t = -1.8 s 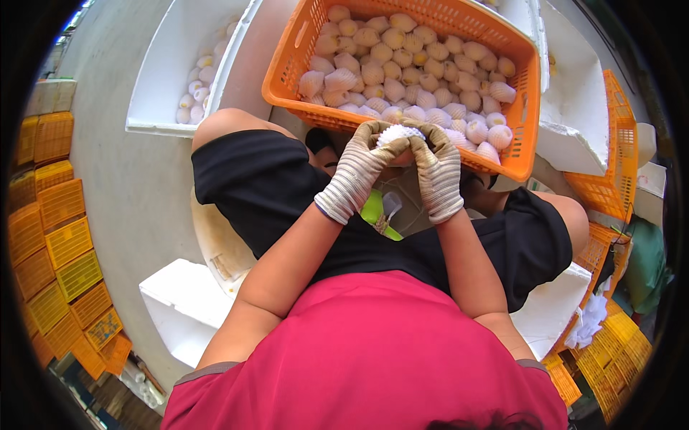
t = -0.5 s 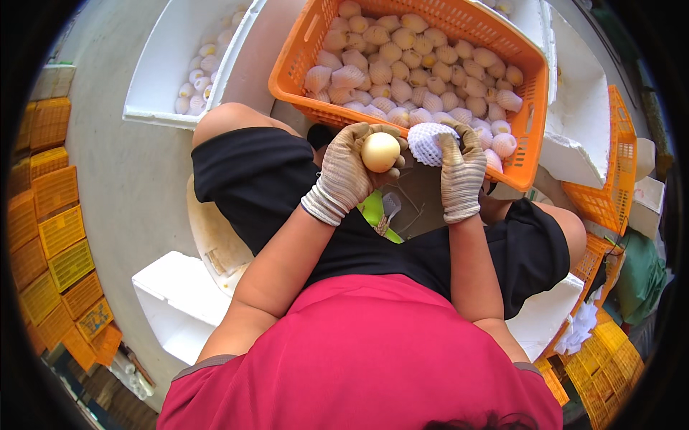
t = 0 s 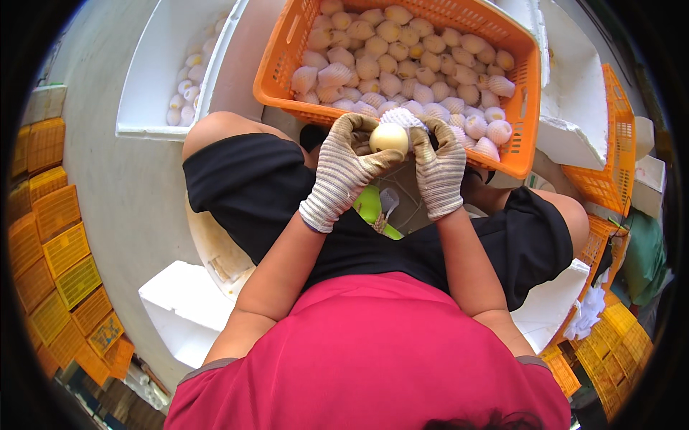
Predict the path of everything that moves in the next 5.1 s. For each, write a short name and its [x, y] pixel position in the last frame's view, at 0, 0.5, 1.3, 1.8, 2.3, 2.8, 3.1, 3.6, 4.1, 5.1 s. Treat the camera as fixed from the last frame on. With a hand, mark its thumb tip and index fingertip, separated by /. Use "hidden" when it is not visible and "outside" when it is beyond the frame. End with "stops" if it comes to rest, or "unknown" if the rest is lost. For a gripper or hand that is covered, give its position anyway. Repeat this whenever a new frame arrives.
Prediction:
pale yellow round fruit: [389, 141] [388, 144] [404, 145] [386, 156] [397, 131] [381, 139] [380, 138] [392, 147] [324, 102] [223, 187]
white foam net sleeve: [403, 120] [389, 114] [393, 125] [376, 132] [392, 122] [377, 136] [380, 135] [397, 153] [322, 101] [219, 185]
stained white plastic tub: [217, 247] [217, 247] [217, 247] [217, 247] [217, 247] [217, 247] [217, 247] [217, 247] [217, 247] [186, 230]
left hand: [401, 156]/[379, 126] [404, 166]/[379, 123] [386, 157]/[380, 124] [368, 135]/[366, 118] [379, 153]/[371, 126] [388, 146]/[374, 125] [379, 142]/[365, 124] [385, 142]/[377, 125] [198, 236]/[202, 242] [210, 285]/[212, 283]
right hand: [414, 129]/[411, 122] [409, 134]/[397, 122] [412, 148]/[402, 119] [380, 167]/[387, 131] [381, 148]/[404, 119] [399, 139]/[399, 130] [387, 160]/[386, 151] [412, 122]/[388, 121] [357, 61]/[317, 64] [197, 156]/[195, 164]

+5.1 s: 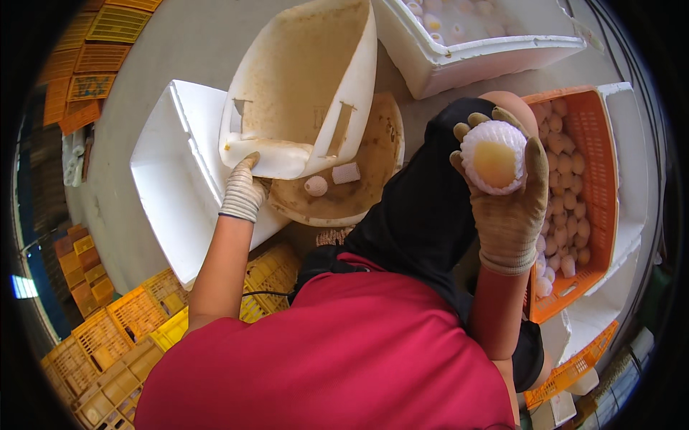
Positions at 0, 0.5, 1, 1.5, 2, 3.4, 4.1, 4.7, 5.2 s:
pale yellow round fruit: [494, 160] [489, 169] [476, 157] [346, 115] [320, 49] [320, 49] [320, 49] hidden hidden
white foam net sleeve: [494, 155] [491, 161] [475, 149] [346, 115] [320, 49] [320, 49] [320, 49] hidden hidden
stained white plastic tub: [301, 88] [259, 65] [322, 95] [317, 76] stops
golden yellow round fruit: [315, 186] [315, 186] [315, 186] [315, 175] [305, 170] [368, 157] [588, 269] [565, 267] [615, 321]
white foam net sleeve: [315, 186] [315, 186] [315, 186] [315, 175] [301, 172] [369, 166] [601, 240] [573, 241] [564, 242]
left hand: [255, 151]/[254, 150] [197, 77]/[194, 77] [254, 52]/[245, 39] [318, 179]/[307, 161] [300, 155]/[324, 167] [337, 107]/[363, 122] [559, 132]/[558, 157] [553, 182]/[546, 201] [550, 196]/[543, 208]
right hand: [543, 144]/[495, 113] [525, 137]/[483, 110] [499, 110]/[455, 91] [345, 93]/[351, 101] [391, 103]/[376, 95] [379, 197]/[389, 133] [583, 253]/[566, 222] [558, 268]/[552, 245] [598, 289]/[594, 276]

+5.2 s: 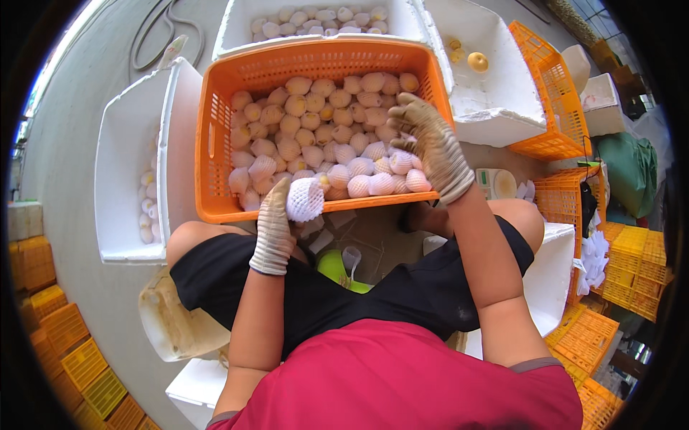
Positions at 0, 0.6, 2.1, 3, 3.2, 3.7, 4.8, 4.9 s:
pale fruit in white foam net: hidden hidden [317, 171] [337, 165] [335, 163] [329, 175] [315, 156] [325, 104]
left hand: [283, 179]/[300, 184] [280, 142]/[286, 143] [315, 157]/[317, 154] [315, 154]/[324, 152] [320, 157]/[327, 160] [317, 154]/[332, 161] [294, 136]/[297, 135] [271, 129]/[273, 127]
right hand: [412, 105]/[402, 103] [360, 219]/[367, 207] [324, 167]/[325, 158] [354, 151]/[346, 151] [359, 143]/[335, 155] [344, 150]/[334, 163] [324, 132]/[309, 146] [339, 78]/[317, 92]

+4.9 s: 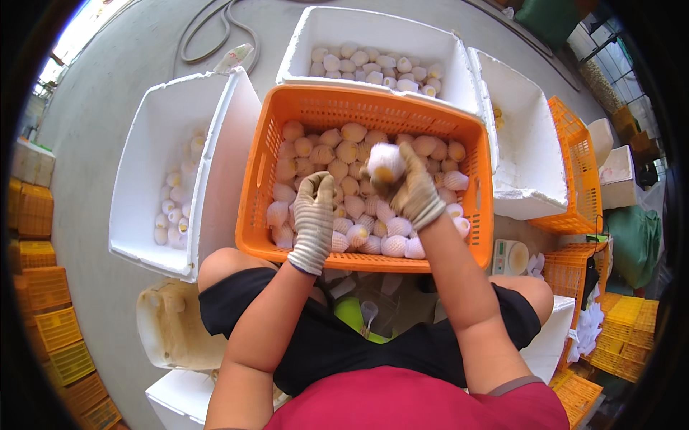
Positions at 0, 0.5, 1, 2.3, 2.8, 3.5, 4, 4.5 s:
yellow fruit in white foam net: hidden hidden hidden [379, 201] [371, 199] [233, 154] hidden hidden
left hand: [329, 178]/[330, 175] [294, 172]/[297, 171] [307, 174]/[307, 172] [364, 190]/[363, 191] [357, 190]/[355, 189] [240, 169]/[220, 156] [323, 227]/[322, 215] [320, 209]/[312, 208]
right hand: [405, 143]/[379, 151] [345, 198]/[348, 180] [331, 204]/[328, 187] [399, 180]/[367, 197] [393, 181]/[371, 197] [241, 132]/[224, 145] [374, 57]/[378, 48] [379, 69]/[387, 58]

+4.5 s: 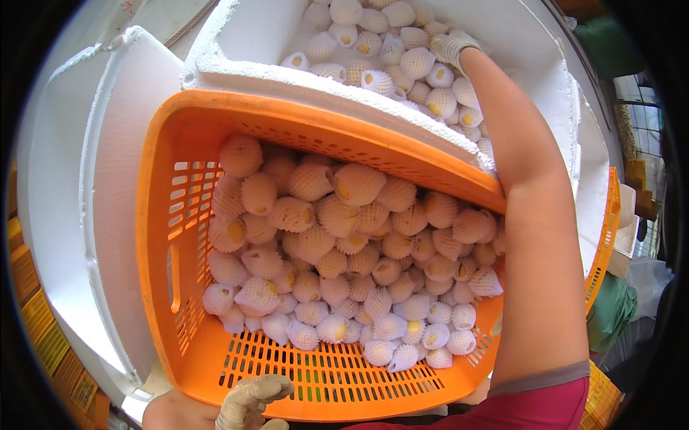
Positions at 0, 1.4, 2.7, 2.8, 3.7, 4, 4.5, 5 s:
yellow fruit in white foam net: hidden hidden hidden hidden hidden hidden [473, 200] [417, 398]
left hand: [287, 418]/[273, 381] [364, 396]/[356, 380] [359, 395]/[350, 382] [368, 396]/[356, 383] [376, 381]/[366, 378] [388, 385]/[375, 378] [398, 390]/[387, 383] [418, 416]/[418, 385]
right hand: [433, 42]/[449, 29] [500, 310]/[511, 315] [497, 314]/[516, 310] [491, 316]/[508, 313] [564, 313]/[558, 296] [468, 279]/[472, 251] [461, 201]/[484, 187] [424, 402]/[427, 377]

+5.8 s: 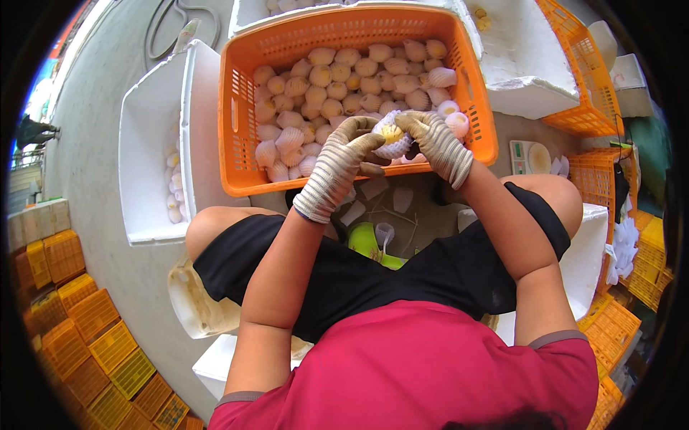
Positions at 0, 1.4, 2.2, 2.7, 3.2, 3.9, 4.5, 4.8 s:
yellow fruit in white foam net: [392, 135] [382, 136] [293, 83] hidden hidden hidden hidden hidden
pale yellow fruit in white foam net: hidden hidden hidden hidden hidden [341, 92] [354, 126] [353, 123]
left hand: [382, 136]/[382, 128] [363, 125]/[368, 139] [416, 161]/[411, 156] [385, 143]/[377, 146] [337, 117]/[345, 116] [325, 92]/[314, 91] [332, 114]/[355, 118] [330, 113]/[357, 117]
right hand: [396, 121]/[388, 130] [386, 126]/[370, 119] [290, 65]/[284, 76] [340, 80]/[339, 75] [317, 67]/[342, 48] [344, 85]/[334, 86] [377, 120]/[373, 106] [378, 119]/[374, 101]

